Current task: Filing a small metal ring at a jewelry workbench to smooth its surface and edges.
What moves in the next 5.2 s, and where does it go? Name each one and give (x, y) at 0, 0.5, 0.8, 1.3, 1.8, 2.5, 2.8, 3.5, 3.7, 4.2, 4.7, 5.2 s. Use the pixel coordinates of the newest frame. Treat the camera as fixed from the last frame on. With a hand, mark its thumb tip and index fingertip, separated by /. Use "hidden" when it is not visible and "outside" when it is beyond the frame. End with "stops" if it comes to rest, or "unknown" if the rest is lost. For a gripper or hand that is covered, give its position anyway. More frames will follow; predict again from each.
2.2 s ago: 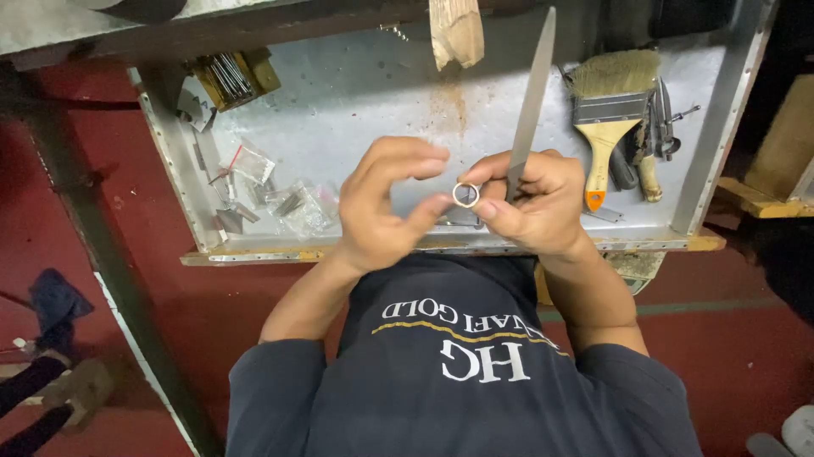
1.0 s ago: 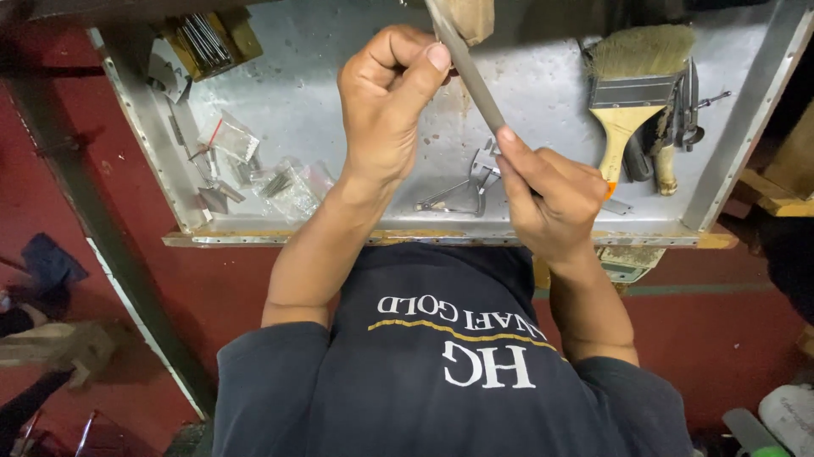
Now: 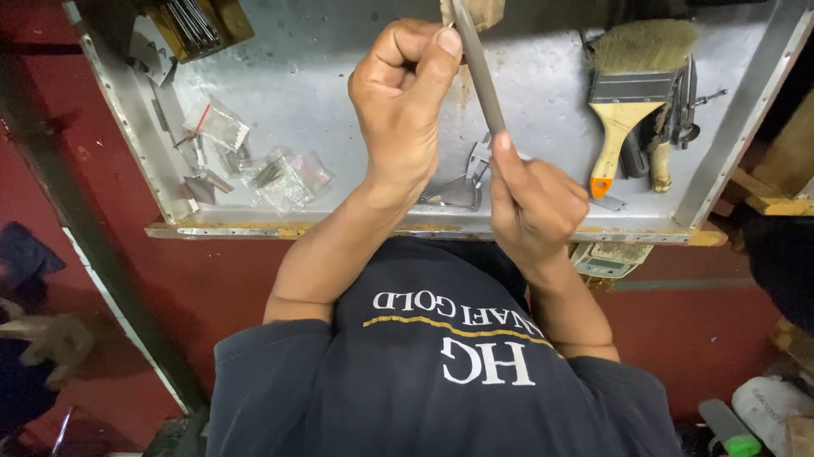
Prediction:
long metal hand file: (483, 84) (489, 90) (493, 90) (492, 88) (487, 79) (486, 74) (488, 81) (488, 75) (501, 96) (483, 68) (491, 77) (487, 68)
right hand: (501, 150)/(500, 139) (509, 157)/(507, 147) (514, 158)/(511, 152) (513, 154)/(514, 146) (510, 134)/(508, 126) (506, 128)/(505, 117) (509, 138)/(505, 129) (513, 129)/(510, 119) (531, 159)/(531, 149) (511, 122)/(513, 109) (521, 130)/(520, 121) (518, 124)/(522, 108)

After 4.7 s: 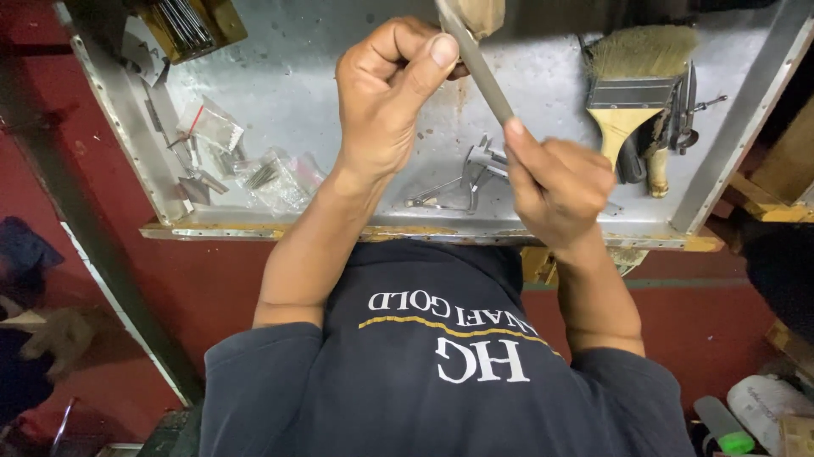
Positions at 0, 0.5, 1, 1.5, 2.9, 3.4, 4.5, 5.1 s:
small gold ring: hidden hidden (448, 32) (456, 33) (473, 141) (461, 75) (469, 44) (469, 46)
long metal hand file: (485, 79) (480, 69) (494, 83) (500, 92) (543, 57) (511, 70) (492, 96) (496, 81)
left hand: (449, 47)/(437, 75) (445, 47)/(438, 69) (445, 43)/(435, 76) (451, 43)/(436, 78) (468, 146)/(469, 123) (453, 66)/(453, 55) (456, 31)/(453, 38) (451, 31)/(453, 32)
right hand: (515, 132)/(513, 124) (512, 126)/(515, 111) (529, 158)/(531, 142) (535, 161)/(538, 150) (475, 144)/(495, 132) (502, 149)/(488, 132) (496, 166)/(505, 135) (490, 151)/(507, 123)

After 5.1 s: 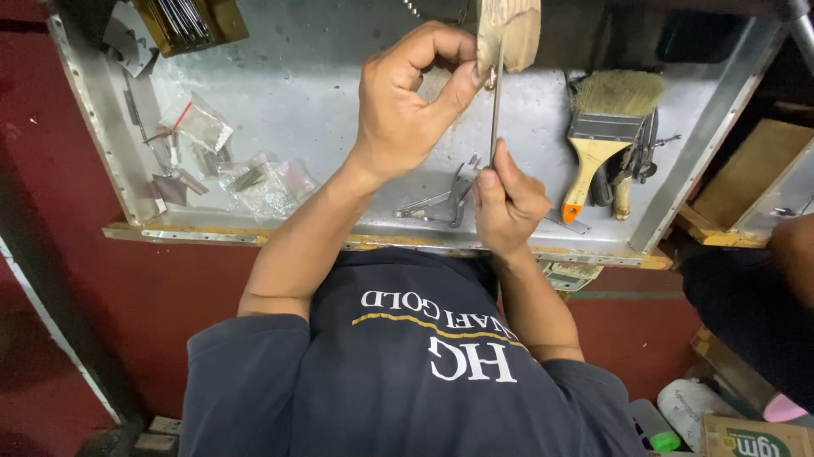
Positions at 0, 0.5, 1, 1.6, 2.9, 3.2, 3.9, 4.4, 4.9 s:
small gold ring: (490, 79) (488, 81) (489, 80) (490, 80) (491, 81) (491, 79) (486, 182) stops
long metal hand file: (496, 108) (496, 114) (496, 115) (517, 109) (493, 116) (492, 113) (554, 113) (586, 86) (584, 85)
left hand: (475, 63)/(475, 64) (476, 64)/(474, 70) (476, 62)/(474, 68) (477, 60)/(472, 73) (479, 67)/(476, 70) (478, 69)/(478, 70) (483, 183)/(482, 175) (496, 193)/(482, 187) (497, 200)/(448, 154)
right hand: (485, 171)/(505, 147) (490, 174)/(505, 153) (491, 177)/(508, 152) (514, 176)/(529, 149) (479, 180)/(500, 154) (481, 180)/(499, 154) (494, 175)/(499, 166) (531, 141)/(535, 125) (530, 149)/(533, 136)

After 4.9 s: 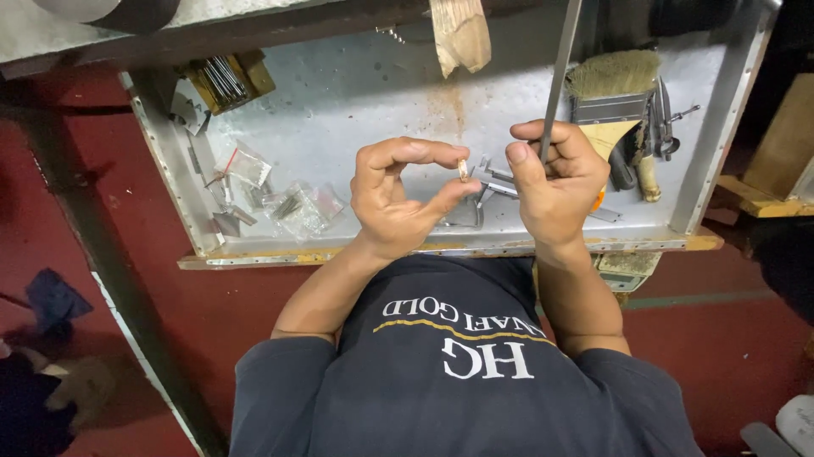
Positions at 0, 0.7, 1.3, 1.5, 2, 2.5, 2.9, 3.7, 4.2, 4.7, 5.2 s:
small gold ring: (463, 169) (461, 175) (464, 174) (489, 180) (480, 187) (479, 190) (479, 191) (483, 190) (485, 192) (489, 193) (485, 184)
long metal hand file: (558, 74) (549, 77) (549, 84) (533, 103) (540, 104) (542, 106) (543, 108) (556, 108) (563, 112) (555, 108) (544, 105)
left hand: (478, 185)/(422, 149) (474, 197)/(417, 150) (481, 194)/(454, 171) (486, 198)/(486, 193) (475, 190)/(471, 179) (478, 199)/(472, 182) (475, 200)/(465, 173) (471, 200)/(468, 177) (476, 202)/(476, 183) (481, 205)/(481, 187) (482, 196)/(482, 178)
right hand: (519, 141)/(522, 129) (510, 147)/(514, 133) (511, 158)/(513, 143) (475, 179)/(496, 152) (490, 184)/(496, 170) (491, 184)/(496, 172) (484, 192)/(495, 174) (488, 190)/(498, 172) (495, 191)/(505, 178) (495, 184)/(499, 174) (493, 177)/(497, 165)

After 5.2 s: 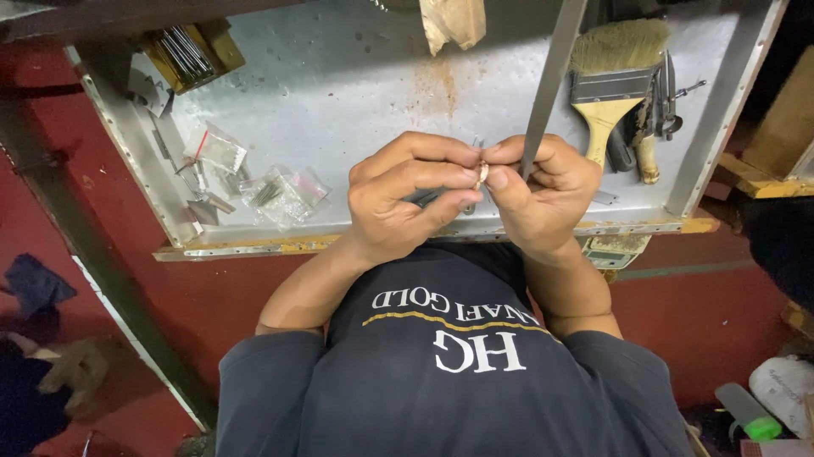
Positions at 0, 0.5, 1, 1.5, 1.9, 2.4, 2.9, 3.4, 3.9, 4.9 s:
small gold ring: (482, 174) (449, 67) (448, 62) stops
long metal hand file: (548, 84) (500, 95) (481, 108) (487, 119) (488, 121) (489, 119) (485, 101) (502, 105) (482, 91) (485, 105)
left hand: (479, 190)/(479, 171) (450, 86)/(444, 71) (448, 80)/(442, 72) (453, 69)/(448, 70) stops
right hand: (490, 165)/(495, 150) (508, 164)/(524, 128) (497, 165)/(499, 148) (501, 170)/(503, 157) (500, 166)/(500, 154) (501, 164)/(498, 152) (506, 151)/(498, 140) (510, 162)/(514, 150) (503, 151)/(502, 137) (500, 158)/(502, 146)

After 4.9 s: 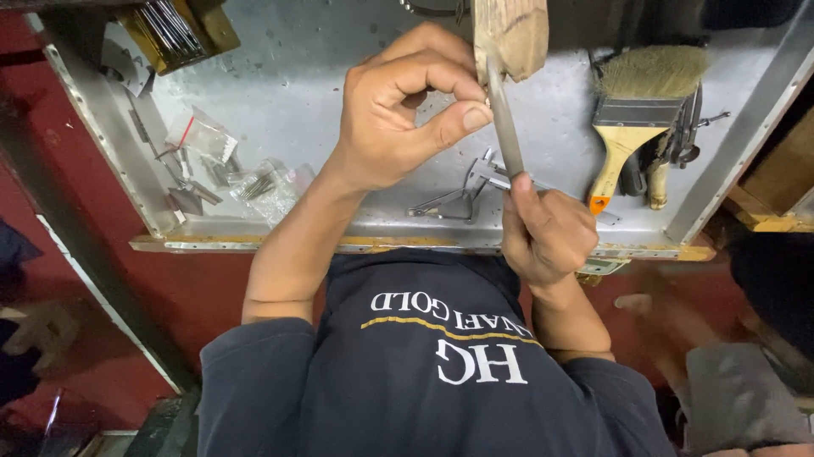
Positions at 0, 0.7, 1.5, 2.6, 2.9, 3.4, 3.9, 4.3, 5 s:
long metal hand file: (506, 129) (509, 110) (507, 135) (502, 119) (503, 128) (502, 122) (510, 127) (515, 108) (504, 125)
right hand: (514, 184)/(521, 179) (521, 175)/(529, 165) (518, 194)/(526, 185) (516, 181)/(522, 171) (515, 188)/(524, 182) (515, 183)/(520, 172) (526, 187)/(532, 181) (528, 179)/(537, 168) (524, 186)/(529, 180)

